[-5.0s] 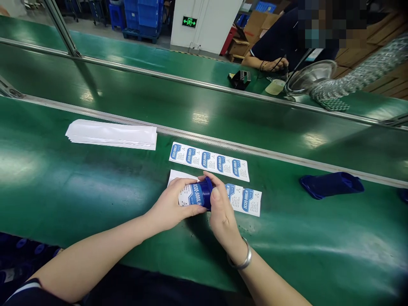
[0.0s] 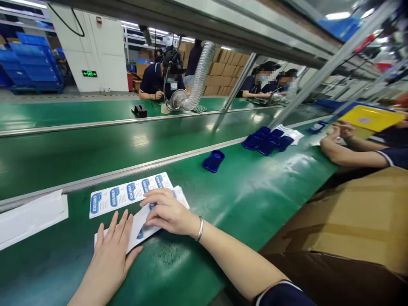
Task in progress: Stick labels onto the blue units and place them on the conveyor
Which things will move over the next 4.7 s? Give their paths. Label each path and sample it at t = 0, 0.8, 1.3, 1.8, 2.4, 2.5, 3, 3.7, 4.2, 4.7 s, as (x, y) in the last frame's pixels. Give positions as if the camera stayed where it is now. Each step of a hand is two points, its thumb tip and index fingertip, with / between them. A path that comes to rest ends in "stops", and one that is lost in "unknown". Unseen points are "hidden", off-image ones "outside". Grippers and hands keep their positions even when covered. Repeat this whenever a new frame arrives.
blue plastic unit: (214, 161) (161, 184) (104, 238) (110, 249) (118, 245) stops
blue and white label: (144, 226) (175, 139) (123, 234) (128, 240) (128, 246) stops
left hand: (139, 244)/(135, 216) (123, 232)/(129, 213) (96, 237)/(104, 219) (101, 245)/(114, 230) (110, 248)/(110, 223) (109, 247)/(106, 222) stops
right hand: (147, 219)/(152, 219) (156, 198)/(164, 166) (130, 227)/(140, 219) (131, 230)/(135, 228) (122, 252)/(133, 237) (122, 252)/(133, 240) (123, 249)/(134, 242) (123, 248)/(133, 242) (122, 249)/(132, 243) (123, 247)/(132, 239)

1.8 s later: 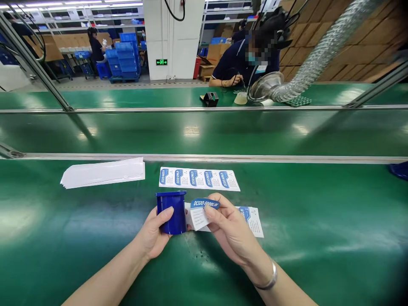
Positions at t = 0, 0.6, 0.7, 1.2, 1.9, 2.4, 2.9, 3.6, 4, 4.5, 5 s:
blue plastic unit: (171, 212) (179, 212) (179, 212) (179, 211) (180, 212) (179, 212) (178, 212) (177, 213) stops
blue and white label: (203, 213) (200, 219) (200, 219) (198, 219) (199, 218) (198, 218) (199, 218) (200, 217) (195, 221) (195, 213) (195, 220)
left hand: (173, 205)/(179, 199) (181, 211)/(177, 192) (180, 211)/(173, 190) (178, 209)/(173, 191) (178, 209)/(172, 192) (179, 208)/(172, 192) (178, 209)/(171, 192) (178, 209)/(171, 193) (178, 207)/(168, 193) (186, 219)/(177, 195) (185, 217)/(181, 201)
right hand: (206, 206)/(206, 206) (195, 221)/(200, 212) (194, 220)/(200, 215) (194, 218)/(200, 217) (193, 217)/(199, 217) (193, 218)/(199, 217) (194, 217)/(199, 214) (194, 216)/(196, 211) (189, 220)/(189, 212) (201, 207)/(197, 205) (204, 210)/(212, 225)

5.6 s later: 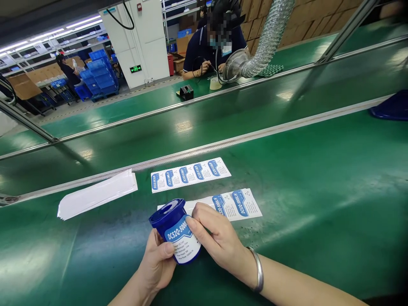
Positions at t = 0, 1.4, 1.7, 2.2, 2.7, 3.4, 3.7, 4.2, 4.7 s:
blue plastic unit: (176, 230) (188, 226) (189, 223) (183, 239) (185, 228) (178, 237) (180, 231) (182, 227) (177, 241)
blue and white label: (182, 239) (185, 227) (186, 224) (178, 244) (181, 233) (173, 243) (174, 233) (178, 231) (170, 247)
left hand: (175, 241)/(175, 211) (182, 222)/(189, 217) (203, 248)/(186, 212) (176, 219)/(182, 219) (198, 246)/(183, 214) (177, 222)/(181, 219) (187, 235)/(180, 215) (197, 245)/(180, 212) (177, 223)/(182, 217)
right hand: (189, 218)/(202, 235) (196, 201)/(190, 191) (199, 199)/(190, 189) (196, 255)/(179, 213) (198, 226)/(188, 199) (192, 251)/(180, 211) (194, 240)/(183, 206) (195, 230)/(186, 200) (188, 257)/(174, 219)

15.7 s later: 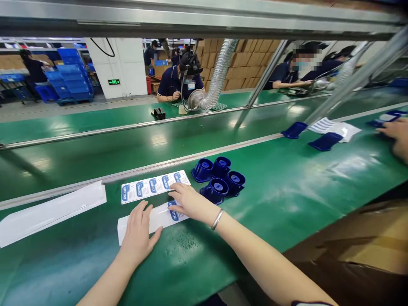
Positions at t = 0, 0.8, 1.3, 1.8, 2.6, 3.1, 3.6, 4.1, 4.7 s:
blue and white label: (177, 211) (188, 192) (210, 166) (140, 227) (163, 221) (170, 265) (159, 222) stops
blue plastic unit: (215, 190) (215, 190) (205, 198) (120, 226) (132, 219) (126, 217) (125, 220) (128, 219) (130, 217)
left hand: (160, 225)/(159, 208) (163, 230)/(162, 209) (162, 229)/(161, 210) (131, 211)/(142, 208) (137, 217)/(144, 209) (130, 213)/(139, 209) (137, 217)/(139, 206) (139, 217)/(143, 207) (139, 218)/(143, 207)
right hand: (171, 209)/(171, 200) (191, 187)/(190, 186) (204, 190)/(215, 167) (141, 252)/(138, 240) (159, 217)/(165, 214) (163, 261)/(168, 254) (148, 222)/(153, 218) (147, 224)/(154, 216) (146, 225)/(153, 220)

